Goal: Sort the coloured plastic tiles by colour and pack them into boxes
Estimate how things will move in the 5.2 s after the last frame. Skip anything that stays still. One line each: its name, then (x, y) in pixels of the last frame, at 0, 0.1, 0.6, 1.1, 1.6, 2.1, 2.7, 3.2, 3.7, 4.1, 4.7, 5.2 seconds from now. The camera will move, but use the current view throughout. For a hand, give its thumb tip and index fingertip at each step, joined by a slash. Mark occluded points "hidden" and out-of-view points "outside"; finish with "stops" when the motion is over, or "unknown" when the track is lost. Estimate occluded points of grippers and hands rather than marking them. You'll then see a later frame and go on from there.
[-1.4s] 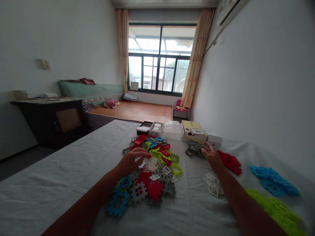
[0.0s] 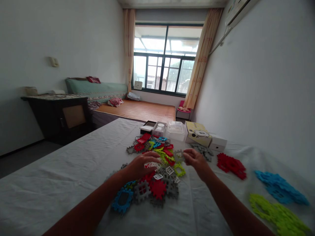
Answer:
solid red tile: (158, 189) (158, 189) (158, 189) (158, 189) (156, 185) (156, 176) (147, 161) (147, 159) (147, 159) hidden hidden hidden
grey window tile: (179, 156) (192, 150) hidden hidden hidden hidden hidden hidden hidden hidden hidden hidden
grey tile: hidden hidden (171, 188) (168, 177) (169, 163) (200, 151) hidden hidden hidden hidden hidden hidden
grey frame tile: hidden hidden hidden hidden (169, 180) (169, 180) (170, 178) (179, 161) (199, 151) hidden hidden hidden
grey window tile: hidden hidden hidden hidden hidden (158, 187) (158, 187) (158, 187) (158, 179) (155, 165) (174, 157) (198, 151)
left hand: (157, 170)/(161, 164) (155, 166)/(159, 162) (155, 190)/(162, 175) (150, 163)/(151, 164) (155, 198)/(162, 183) (153, 183)/(162, 176) (151, 165)/(153, 163) (155, 198)/(161, 189) (152, 184)/(162, 186) (155, 169)/(159, 168) (155, 159)/(157, 158) (154, 159)/(156, 158)
right hand: (184, 155)/(184, 154) (194, 148)/(195, 148) (181, 165)/(179, 163) (166, 186)/(163, 173) (174, 160)/(173, 163) (207, 148)/(209, 148) (173, 191)/(171, 181) (182, 158)/(182, 157) (206, 148)/(206, 147) (205, 150)/(206, 146) (179, 156)/(177, 158) (205, 146)/(205, 144)

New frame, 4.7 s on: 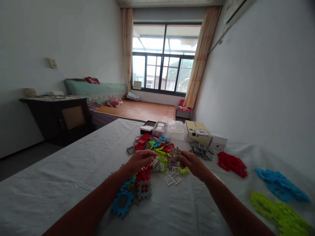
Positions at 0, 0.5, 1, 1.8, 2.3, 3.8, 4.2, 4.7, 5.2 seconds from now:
blue frame tile: (122, 203) (122, 203) (122, 203) (122, 203) (122, 203) (122, 203) (122, 203) (122, 203) (163, 167)
grey window tile: (174, 156) (199, 150) hidden hidden hidden hidden hidden hidden hidden
small grey tile: (172, 165) (172, 165) (172, 165) (177, 156) (198, 148) hidden hidden hidden hidden
grey tile: hidden hidden hidden (158, 167) (158, 167) (195, 149) (196, 147) hidden hidden
left hand: (156, 159)/(157, 158) (155, 159)/(157, 157) (153, 160)/(157, 160) (152, 165)/(157, 166) (153, 165)/(157, 167) (149, 161)/(151, 161) (149, 159)/(150, 161) (146, 157)/(148, 158) (118, 184)/(130, 159)
right hand: (179, 156)/(178, 157) (206, 145)/(205, 143) (193, 149)/(189, 148) (181, 152)/(180, 153) (203, 145)/(205, 143) (199, 146)/(199, 146) (203, 144)/(202, 142) (135, 224)/(123, 219) (173, 173)/(171, 158)

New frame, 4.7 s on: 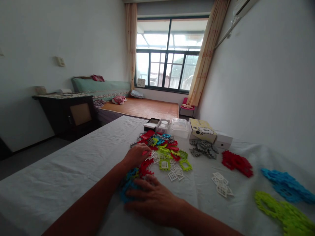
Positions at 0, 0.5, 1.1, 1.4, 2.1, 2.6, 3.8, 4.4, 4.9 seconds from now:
blue frame tile: (127, 194) (166, 163) (166, 163) (166, 163) (166, 163) (162, 153) (164, 153) (160, 155) (157, 154)
grey ring tile: hidden (121, 181) (121, 181) (121, 181) (152, 164) (152, 178) stops
grey frame tile: hidden hidden hidden hidden hidden (180, 154) (193, 147) hidden hidden
left hand: (150, 153)/(151, 154) (123, 177)/(134, 155) (138, 163)/(142, 156) (121, 173)/(127, 158) (148, 171)/(156, 153) (156, 148)/(161, 143) (164, 161)/(167, 158) (160, 152)/(163, 153) (156, 153)/(160, 152)
right hand: (139, 214)/(128, 209) (176, 169)/(175, 155) (154, 187)/(149, 183) (167, 179)/(169, 174) (181, 175)/(179, 162) (183, 151)/(180, 148) (195, 146)/(194, 143) (181, 159)/(174, 157) (181, 149)/(175, 141)

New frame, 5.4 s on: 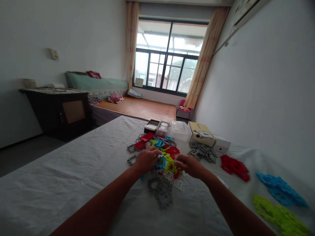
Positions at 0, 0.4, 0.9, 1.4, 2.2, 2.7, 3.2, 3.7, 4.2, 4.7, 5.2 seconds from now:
red tile: (176, 168) (182, 162) (231, 162) (234, 163) hidden hidden hidden hidden hidden hidden hidden
lime green tile: hidden (175, 164) (175, 164) (174, 163) (280, 205) (279, 214) hidden hidden hidden hidden hidden
lime green tile: hidden hidden hidden hidden (174, 169) (174, 169) (176, 165) (268, 208) (287, 223) hidden hidden
small lime green tile: hidden hidden hidden hidden hidden hidden hidden (177, 171) (179, 171) (183, 163) (231, 175)
left hand: (158, 156)/(163, 155) (158, 156)/(163, 156) (159, 157)/(164, 158) (161, 159)/(165, 160) (162, 160)/(166, 162) (159, 158)/(164, 159) (159, 160)/(163, 162) (162, 164)/(166, 167) (171, 185)/(174, 186) (173, 194)/(175, 190) (166, 173)/(166, 176)
right hand: (176, 163)/(176, 165) (182, 161)/(180, 157) (232, 157)/(232, 154) (174, 164)/(175, 164) (280, 200)/(276, 196) (191, 183)/(187, 176) (182, 165)/(178, 161) (277, 200)/(275, 197) (184, 175)/(182, 168) (188, 167)/(185, 167) (239, 176)/(234, 173)

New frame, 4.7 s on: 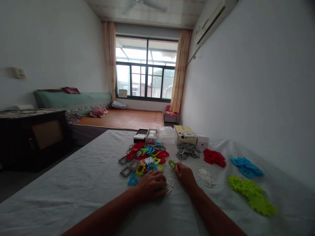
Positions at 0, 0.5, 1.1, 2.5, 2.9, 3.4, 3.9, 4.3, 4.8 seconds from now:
small lime green tile: (172, 165) (209, 165) hidden hidden hidden hidden hidden hidden hidden
lime green tile: hidden hidden (158, 171) hidden (241, 185) hidden hidden hidden hidden
light grey solid tile: (149, 160) (149, 160) hidden (146, 161) (148, 161) (152, 159) (182, 151) hidden hidden
lime green frame tile: hidden hidden hidden hidden hidden hidden (153, 163) (153, 163) (181, 165)
left hand: (166, 194)/(167, 189) (158, 177)/(158, 179) (152, 172)/(153, 171) (144, 161)/(147, 157) (146, 166)/(148, 163) (149, 164)/(152, 161) (145, 163)/(149, 161) stops
right hand: (177, 167)/(175, 168) (214, 164)/(212, 163) (185, 174)/(181, 172) unknown

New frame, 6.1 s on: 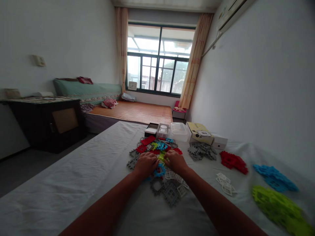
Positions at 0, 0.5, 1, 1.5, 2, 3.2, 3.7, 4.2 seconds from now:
lime green window tile: (161, 157) (162, 158) (237, 165) hidden hidden hidden hidden hidden
lime green tile: hidden hidden hidden (170, 164) (164, 161) (274, 196) hidden hidden
white window insert: hidden hidden hidden hidden hidden (187, 182) (183, 178) (205, 163)
left hand: (159, 161)/(158, 163) (159, 161)/(158, 163) (160, 161)/(158, 163) (163, 172)/(166, 165) (161, 165)/(162, 163) (162, 166)/(164, 164) stops
right hand: (166, 159)/(165, 160) (165, 160)/(165, 159) (243, 167)/(244, 166) (234, 169)/(231, 167) (169, 167)/(168, 164) (199, 166)/(195, 165) (182, 175)/(180, 176) (206, 164)/(202, 162)

